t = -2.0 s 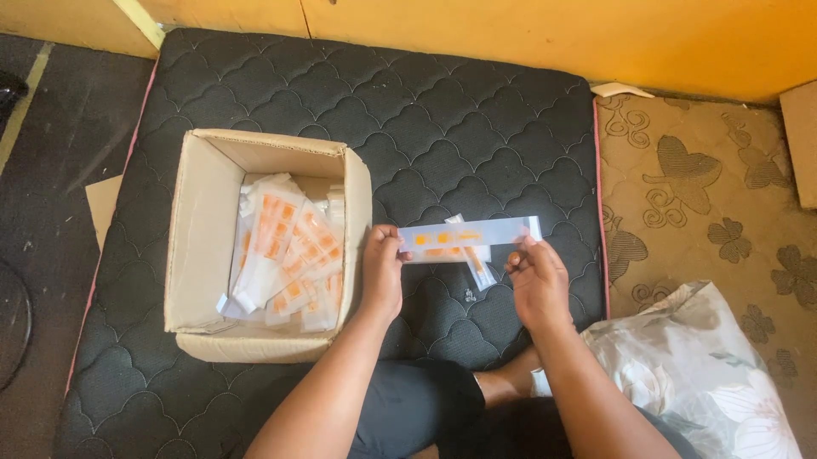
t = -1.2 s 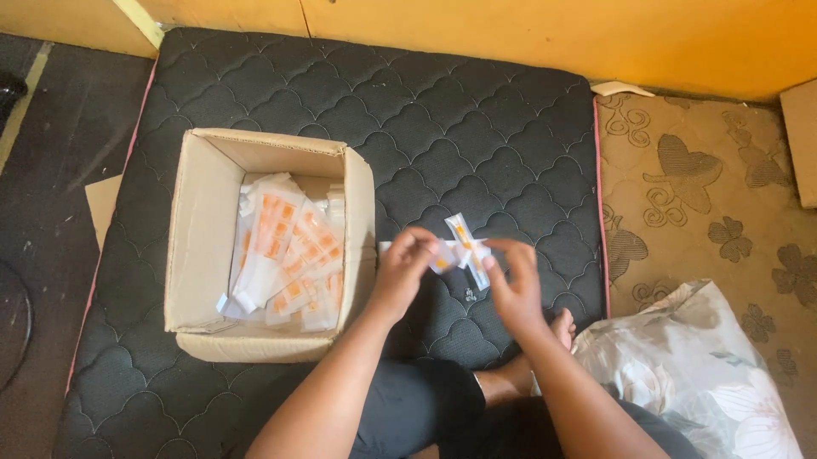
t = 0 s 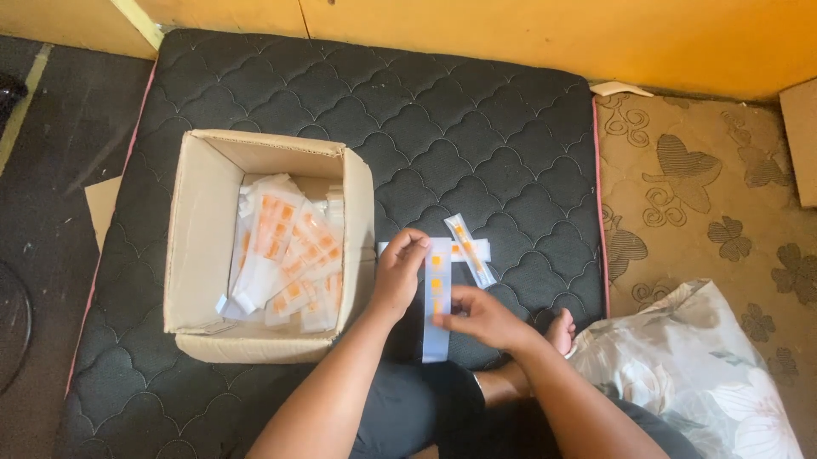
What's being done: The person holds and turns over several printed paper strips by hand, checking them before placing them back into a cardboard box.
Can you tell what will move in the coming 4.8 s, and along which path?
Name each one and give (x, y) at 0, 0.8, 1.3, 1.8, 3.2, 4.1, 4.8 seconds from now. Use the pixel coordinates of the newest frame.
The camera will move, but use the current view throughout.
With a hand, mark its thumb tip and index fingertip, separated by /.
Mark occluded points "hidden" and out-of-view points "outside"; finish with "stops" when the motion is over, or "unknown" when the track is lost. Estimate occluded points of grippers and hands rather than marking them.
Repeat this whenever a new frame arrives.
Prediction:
white strip with orange print: (437, 298) (435, 306) (435, 306) (434, 305) (461, 244) stops
left hand: (425, 240)/(431, 247) (419, 238)/(421, 247) (416, 239)/(419, 249) (415, 237)/(418, 246) (404, 244)/(405, 240) (403, 240)/(399, 238) (404, 244)/(398, 238)
right hand: (427, 321)/(424, 313) (434, 359)/(428, 350) (435, 358)/(428, 350) (434, 357)/(427, 348) (518, 249)/(519, 246) (522, 252)/(516, 248) (523, 253)/(516, 251)

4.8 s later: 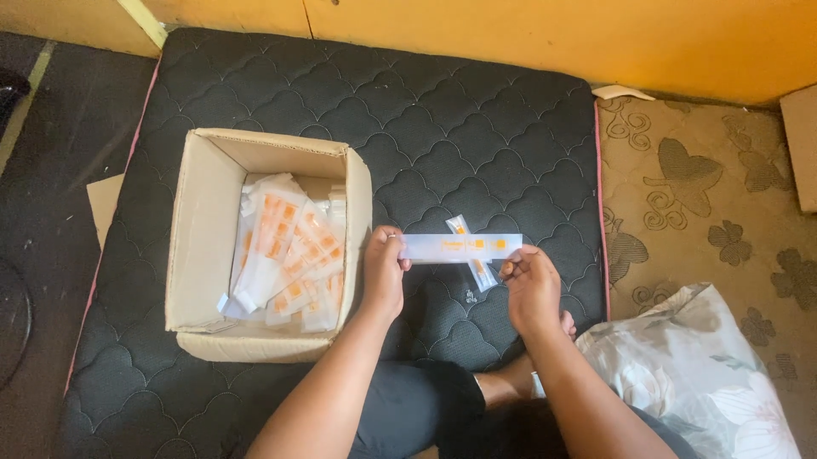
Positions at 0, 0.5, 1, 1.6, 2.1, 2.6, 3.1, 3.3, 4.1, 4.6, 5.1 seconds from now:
white strip with orange print: (460, 246) (458, 247) (444, 251) (443, 253) (440, 252) (437, 254) (430, 258) stops
narrow white and orange strip packet: (479, 268) (479, 268) (482, 266) (496, 239) (471, 253) (466, 254) (467, 261) (474, 259) stops
white strip with orange print: hidden hidden hidden hidden hidden hidden hidden hidden hidden (247, 222) (457, 290)
left hand: (406, 245)/(400, 240) (405, 243)/(405, 239) (399, 251)/(397, 240) (395, 253)/(394, 241) (393, 252)/(390, 241) (408, 273)/(382, 236) (438, 293)/(423, 265) (338, 277)/(346, 278) (245, 291)/(253, 284) (216, 271)/(230, 258) (398, 296)/(403, 276)
right hand: (525, 255)/(517, 253) (518, 255)/(512, 251) (469, 287)/(494, 259) (516, 259)/(513, 252) (482, 284)/(484, 258) (471, 288)/(479, 266) (469, 277)/(471, 257) (417, 293)/(409, 277) (282, 285)/(294, 272) (262, 295)/(276, 275) (447, 309)/(445, 316)

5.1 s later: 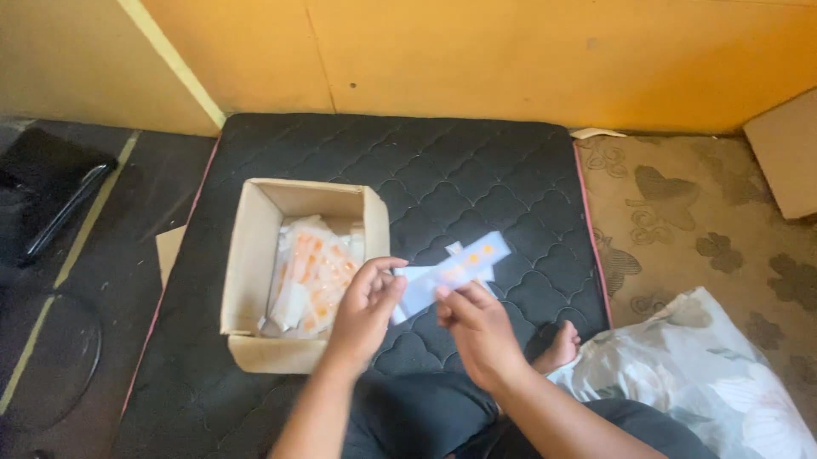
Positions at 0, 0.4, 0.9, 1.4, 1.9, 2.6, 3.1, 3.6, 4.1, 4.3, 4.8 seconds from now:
white strip with orange print: (449, 274) (490, 293) (447, 267) (444, 259) (440, 257) stops
left hand: (402, 279)/(407, 267) (468, 309)/(470, 303) (419, 277)/(419, 276) (416, 264)/(423, 267) (413, 261)/(419, 266) (413, 258)/(419, 261) (413, 258)/(421, 263) (414, 259)/(422, 263) (414, 256)/(420, 261) (413, 258)/(419, 260) (413, 257)/(413, 260)
right hand: (443, 290)/(442, 298) (477, 309)/(473, 309) (495, 274)/(490, 274) (508, 267)/(496, 264) (504, 261)/(492, 260) (502, 262)/(496, 254) (502, 261)/(497, 254) (506, 262)/(498, 258) (505, 262)/(499, 258) (505, 263)/(498, 259) (498, 264)/(494, 255)

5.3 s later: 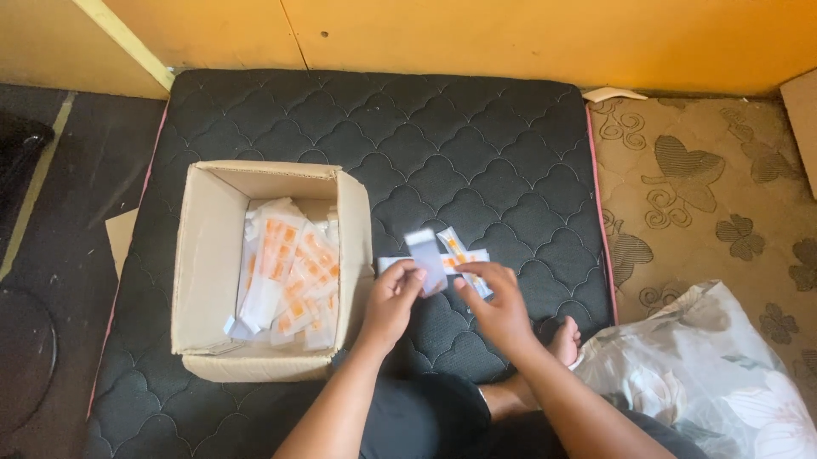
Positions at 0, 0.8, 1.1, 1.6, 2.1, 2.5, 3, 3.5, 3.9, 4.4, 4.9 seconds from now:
white strip with orange print: (428, 263) (443, 298) (437, 297) (424, 292) (425, 292) (425, 293) (426, 293) (426, 293) (428, 294) (472, 271) (472, 268)
left hand: (422, 272)/(424, 269) (433, 277)/(436, 284) (431, 275)/(434, 282) (410, 263)/(414, 265) (412, 262)/(415, 266) (412, 264)/(417, 268) (412, 264)/(417, 268) (412, 264)/(417, 267) (415, 265)/(419, 268) (445, 286)/(442, 286) (409, 274)/(412, 280)
right hand: (456, 283)/(456, 272) (451, 288)/(450, 301) (446, 298)/(446, 306) (427, 358)/(425, 348) (432, 366)/(425, 350) (430, 365)/(425, 351) (430, 365)/(426, 351) (429, 364)/(425, 351) (423, 356)/(418, 344) (459, 279)/(460, 288) (478, 264)/(473, 279)

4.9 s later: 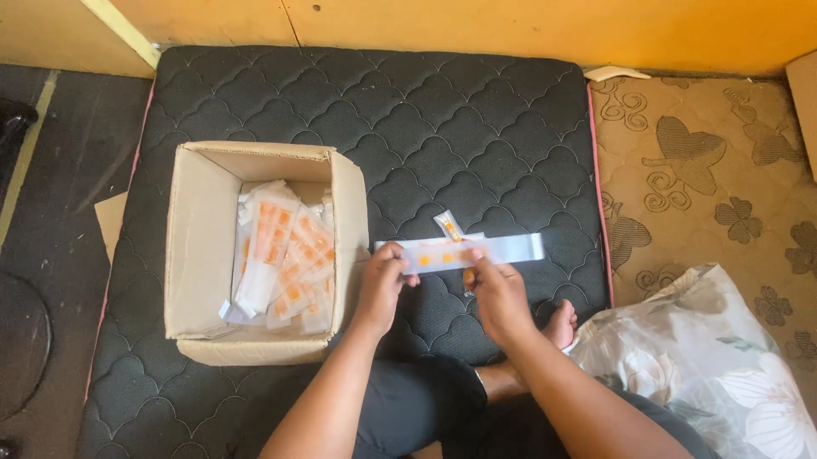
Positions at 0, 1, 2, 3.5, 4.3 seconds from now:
white strip with orange print: (470, 252) (453, 246) (453, 244) (441, 290) (434, 290)
left hand: (406, 259)/(409, 265) (383, 251)/(386, 252) (376, 245)/(381, 244) (438, 272)/(441, 274) (415, 253)/(421, 262)
right hand: (476, 249)/(471, 264) (512, 238)/(494, 226) (514, 238)/(493, 226) (449, 280)/(448, 291) (425, 293)/(430, 303)

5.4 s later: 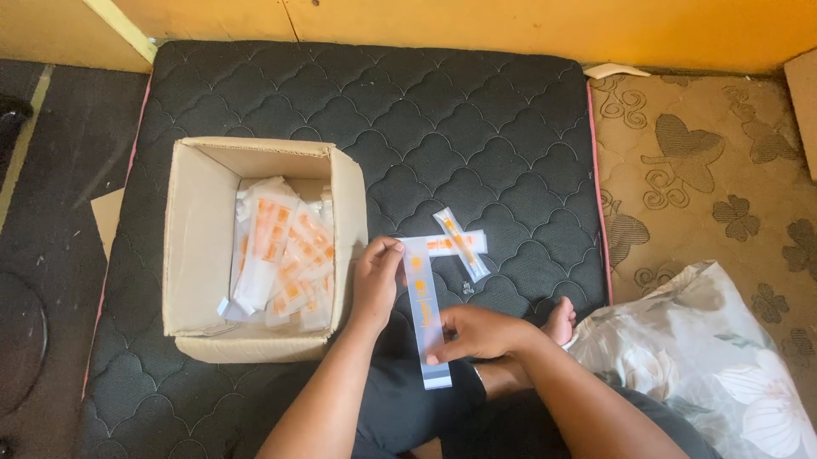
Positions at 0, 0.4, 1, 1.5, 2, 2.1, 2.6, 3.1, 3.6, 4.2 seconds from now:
white strip with orange print: (426, 312) (427, 312) (426, 311) (426, 311) (439, 285) (465, 259) (475, 249) (445, 241) stops
left hand: (402, 245)/(407, 255) (401, 246)/(405, 256) (400, 246)/(404, 256) (400, 243)/(405, 254) (400, 238)/(419, 245) (420, 244)/(430, 253) (430, 263)/(427, 254) (391, 249)/(387, 241) stops
right hand: (426, 365)/(427, 356) (425, 365)/(426, 355) (425, 362)/(426, 355) (424, 364)/(427, 356) (425, 303)/(421, 291) (439, 270)/(442, 258) (457, 254)/(463, 255) (494, 241)/(496, 243) (511, 237)/(505, 249) (510, 237)/(503, 249)

